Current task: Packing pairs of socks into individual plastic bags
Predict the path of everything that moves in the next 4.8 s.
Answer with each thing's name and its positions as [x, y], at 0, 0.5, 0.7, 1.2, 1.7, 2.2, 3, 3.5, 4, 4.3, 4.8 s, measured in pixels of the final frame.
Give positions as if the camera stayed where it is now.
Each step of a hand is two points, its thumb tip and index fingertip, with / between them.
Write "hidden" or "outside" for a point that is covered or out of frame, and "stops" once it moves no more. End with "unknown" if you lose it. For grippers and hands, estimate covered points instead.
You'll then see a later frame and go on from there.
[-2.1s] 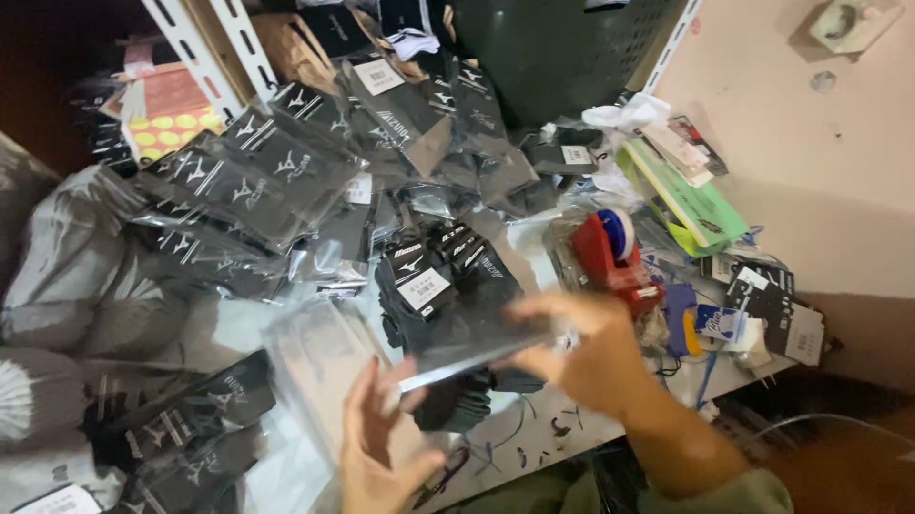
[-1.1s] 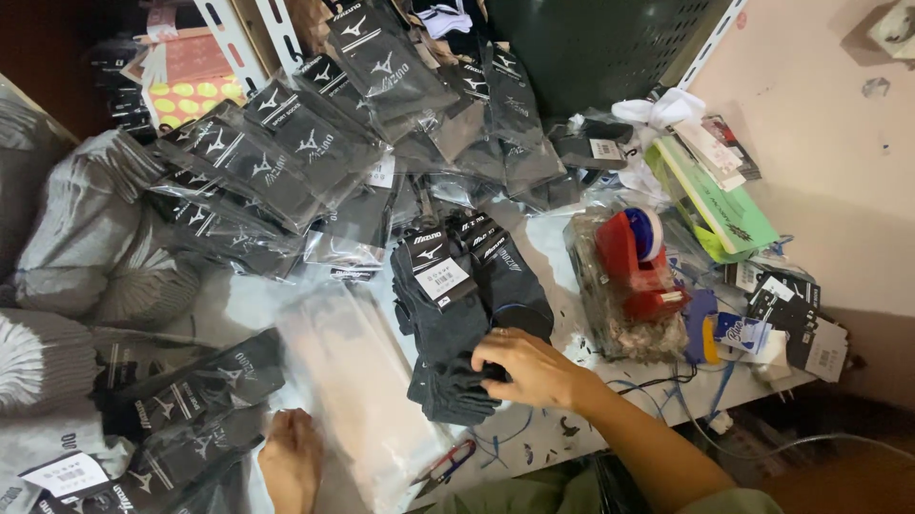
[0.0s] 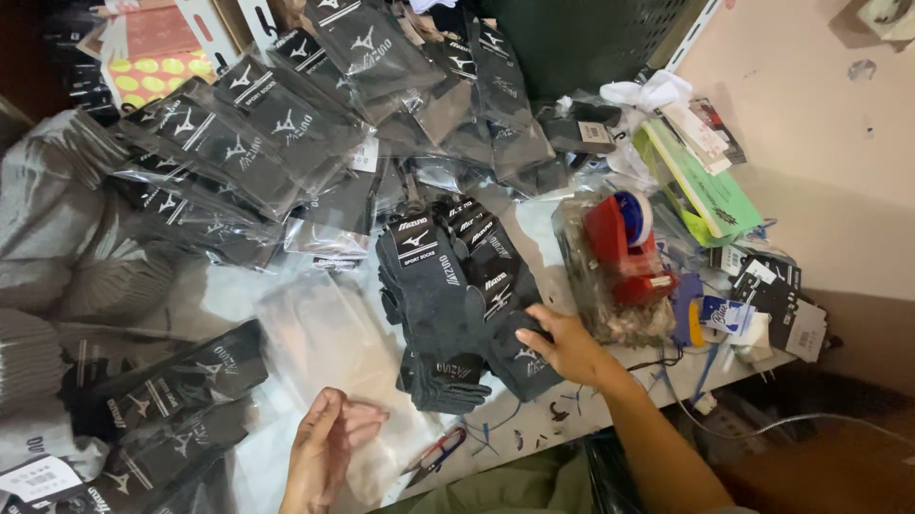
pair of black socks: [515, 331] [513, 328] [496, 355] [479, 404] [461, 412] [441, 371] [412, 323] [394, 368] [402, 395] [458, 443] [478, 454]
clear plastic bag: [336, 371] [341, 369] [330, 352] [278, 366] [327, 345] [400, 288] [415, 331] [395, 378] [401, 406] [457, 448] [478, 458]
left hand: [339, 397]/[349, 406] [360, 385]/[372, 381] [333, 356]/[338, 359] [276, 340]/[286, 343] [307, 316]/[327, 330] [391, 353]/[451, 314] [394, 361]/[435, 335] [327, 352]/[350, 340] [339, 335]/[349, 333] [423, 373]/[421, 350] [465, 398]/[455, 402]
right hand: [517, 331]/[527, 334] [516, 331]/[530, 315] [512, 359]/[504, 322] [510, 410]/[485, 374] [503, 412]/[463, 402] [454, 385]/[451, 340] [458, 390]/[431, 348] outside/[420, 442] outside [463, 479]/[454, 451] [467, 391]/[470, 386]

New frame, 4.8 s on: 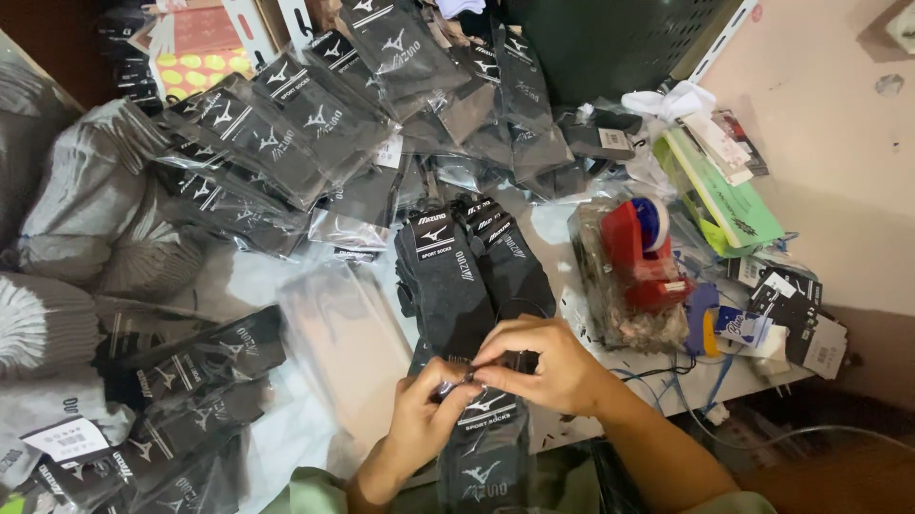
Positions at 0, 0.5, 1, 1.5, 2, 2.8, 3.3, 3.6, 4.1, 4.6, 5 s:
pair of black socks: [483, 443] [538, 379] [530, 358] [531, 452] [523, 439] [504, 406] [551, 250] [579, 155] stops
clear plastic bag: [483, 443] [535, 385] [529, 372] [529, 445] [521, 431] [504, 406] [551, 250] [579, 155] stops
pair of black socks: [449, 288] [449, 288] [449, 288] [449, 288] [449, 288] [449, 288] [449, 288] [450, 290] [497, 352] [491, 356] [468, 414]
left hand: [474, 387]/[464, 390] [509, 445]/[509, 401] [481, 388]/[509, 380] [483, 396]/[504, 380] [462, 389]/[479, 404] [497, 442]/[451, 345] [346, 394]/[306, 383] [299, 393]/[299, 405] [348, 392]/[350, 392] [373, 383]/[381, 379] [328, 336]/[339, 344]
right hand: [475, 378]/[479, 373] [587, 302]/[583, 305] [574, 476]/[549, 469] [560, 385]/[553, 382] [669, 272]/[659, 274] [525, 403]/[568, 390] [483, 417]/[468, 369] [481, 397]/[464, 375] [507, 334]/[520, 336] [507, 358]/[522, 344] [507, 411]/[477, 381]

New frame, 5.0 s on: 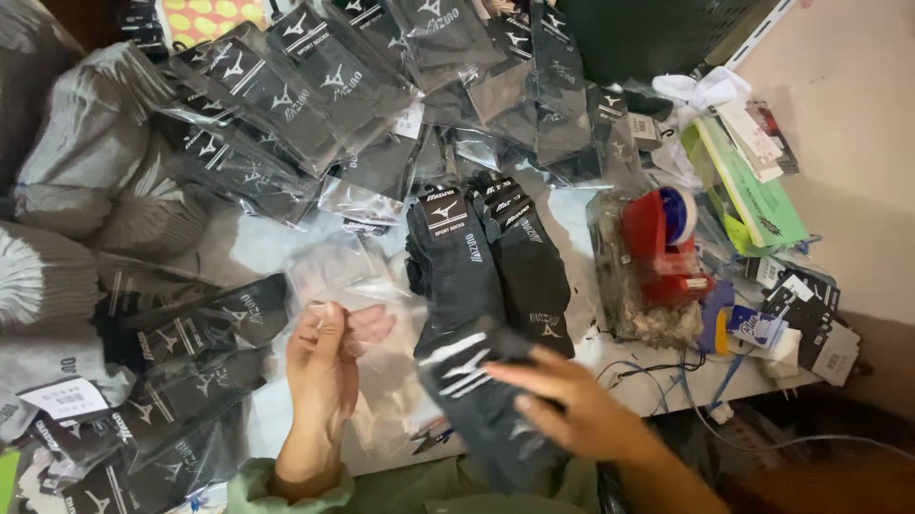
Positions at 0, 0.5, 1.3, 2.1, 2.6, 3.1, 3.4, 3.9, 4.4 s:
pair of black socks: [489, 403] [447, 379] [436, 312] [449, 378] [485, 391] [382, 275] [214, 275] [517, 421] [505, 456]
clear plastic bag: [357, 321] [447, 294] [438, 321] [453, 382] [488, 398] [403, 293] [246, 287] [522, 423] [510, 446]
left hand: [340, 309]/[350, 318] [401, 332]/[457, 297] [444, 355]/[483, 331] [435, 346]/[430, 313] [500, 416]/[492, 343] [427, 330]/[416, 320] [301, 308]/[294, 307] [465, 397]/[476, 397] [459, 386]/[482, 394]
right hand: [521, 397]/[490, 365] [458, 387]/[464, 352] [472, 405]/[430, 363] [475, 429]/[474, 408] [533, 328]/[527, 327] [483, 425]/[466, 416] [603, 363]/[597, 376] [578, 444]/[586, 427] [569, 362]/[558, 367]

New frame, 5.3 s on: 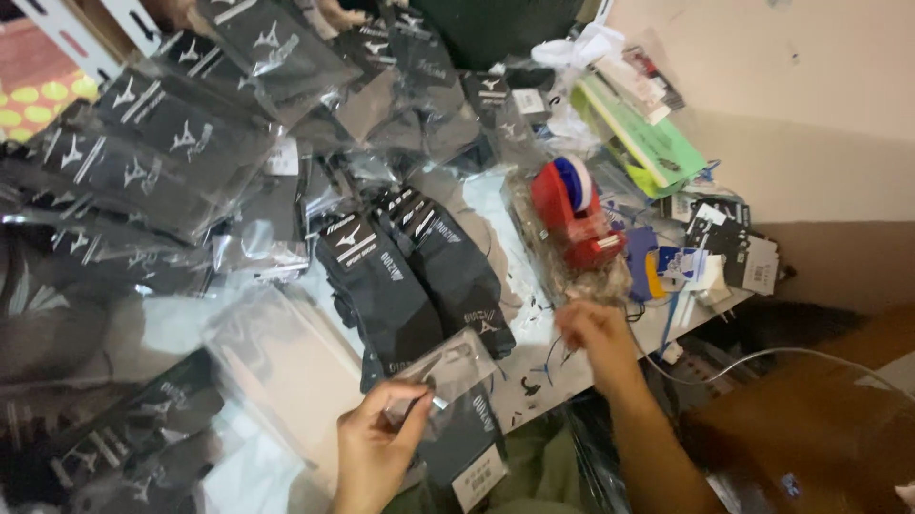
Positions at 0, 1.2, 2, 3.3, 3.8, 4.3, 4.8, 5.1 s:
pair of black socks: [457, 431] hidden [489, 141] stops
clear plastic bag: [455, 423] hidden [489, 141] stops
pair of black socks: [380, 293] [381, 304] [454, 338] [399, 401] [371, 323] [381, 368] [396, 383] [350, 407]
clear plastic bag: [286, 374] [286, 374] [290, 391] [372, 326] [354, 314] [385, 385] [403, 395] [342, 421]
left hand: [428, 401]/[428, 399] [311, 425]/[272, 419] [274, 420]/[279, 433] [343, 385]/[389, 337] [374, 398]/[392, 340] [338, 371]/[380, 350] [289, 364]/[328, 334] [300, 347]/[304, 331]
right hand: [565, 322]/[556, 326] [426, 417]/[416, 384] [468, 324]/[486, 322] [425, 405]/[418, 364] [412, 413]/[391, 388] [439, 401]/[387, 388] [512, 403]/[478, 397] outside

